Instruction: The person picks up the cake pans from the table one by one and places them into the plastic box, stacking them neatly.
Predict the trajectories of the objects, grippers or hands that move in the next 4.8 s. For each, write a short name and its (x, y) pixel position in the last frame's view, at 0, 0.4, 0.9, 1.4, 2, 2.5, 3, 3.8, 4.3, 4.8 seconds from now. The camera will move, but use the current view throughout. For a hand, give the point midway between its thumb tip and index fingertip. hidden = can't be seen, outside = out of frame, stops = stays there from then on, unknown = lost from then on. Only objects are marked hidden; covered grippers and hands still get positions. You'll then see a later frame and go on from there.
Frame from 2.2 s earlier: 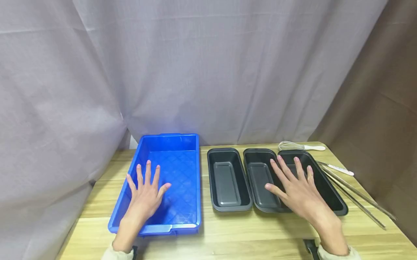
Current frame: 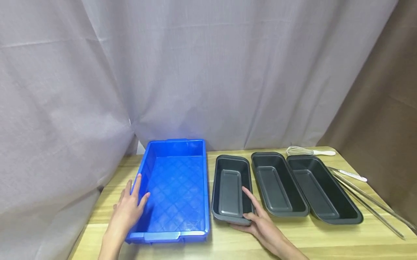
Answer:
dark gray loaf pan: (232, 189) (232, 176) (208, 169) (185, 172) (175, 177) (169, 178) (169, 179) stops
right hand: (251, 199) (249, 188) (229, 179) (205, 181) (193, 184) (187, 185) (186, 188) (217, 183) (300, 195) (300, 197)

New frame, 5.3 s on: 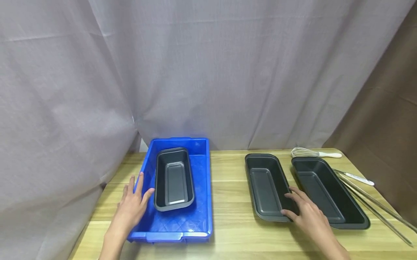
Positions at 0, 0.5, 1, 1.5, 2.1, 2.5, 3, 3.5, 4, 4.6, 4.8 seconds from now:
dark gray loaf pan: (270, 187) (259, 186) (250, 182) (248, 180) (230, 172) (215, 167) (193, 170) (177, 177) (173, 178) stops
right hand: (288, 202) (274, 197) (269, 186) (267, 187) (251, 184) (234, 179) (210, 181) (195, 183) (190, 184) (188, 185) (188, 187)

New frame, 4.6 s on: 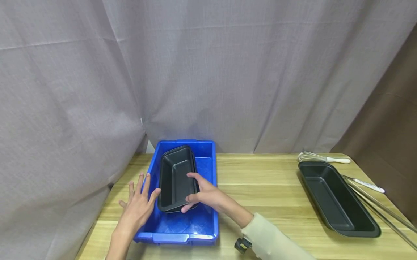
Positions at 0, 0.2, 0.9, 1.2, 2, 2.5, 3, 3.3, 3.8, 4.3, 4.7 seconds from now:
dark gray loaf pan: (338, 199) (338, 199) (338, 199) (338, 199) (338, 199) (338, 199) (338, 199) (338, 199) (337, 199) (333, 198) (326, 193)
right hand: (194, 186) (194, 188) (198, 191) (197, 192) (297, 198) (355, 200) (370, 200) (365, 205) (362, 209) (360, 210) (352, 208)

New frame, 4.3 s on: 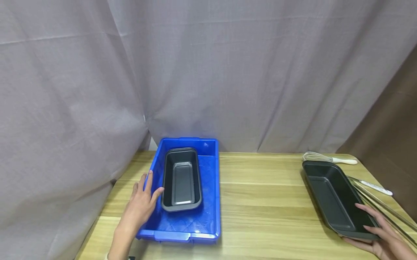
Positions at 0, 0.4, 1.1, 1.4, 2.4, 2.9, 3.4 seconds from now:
dark gray loaf pan: (339, 200) (331, 195) (297, 187) (287, 181) (238, 167) (204, 171) (185, 176)
right hand: (366, 213) (358, 211) (321, 201) (309, 199) (255, 184) (218, 184) (201, 188)

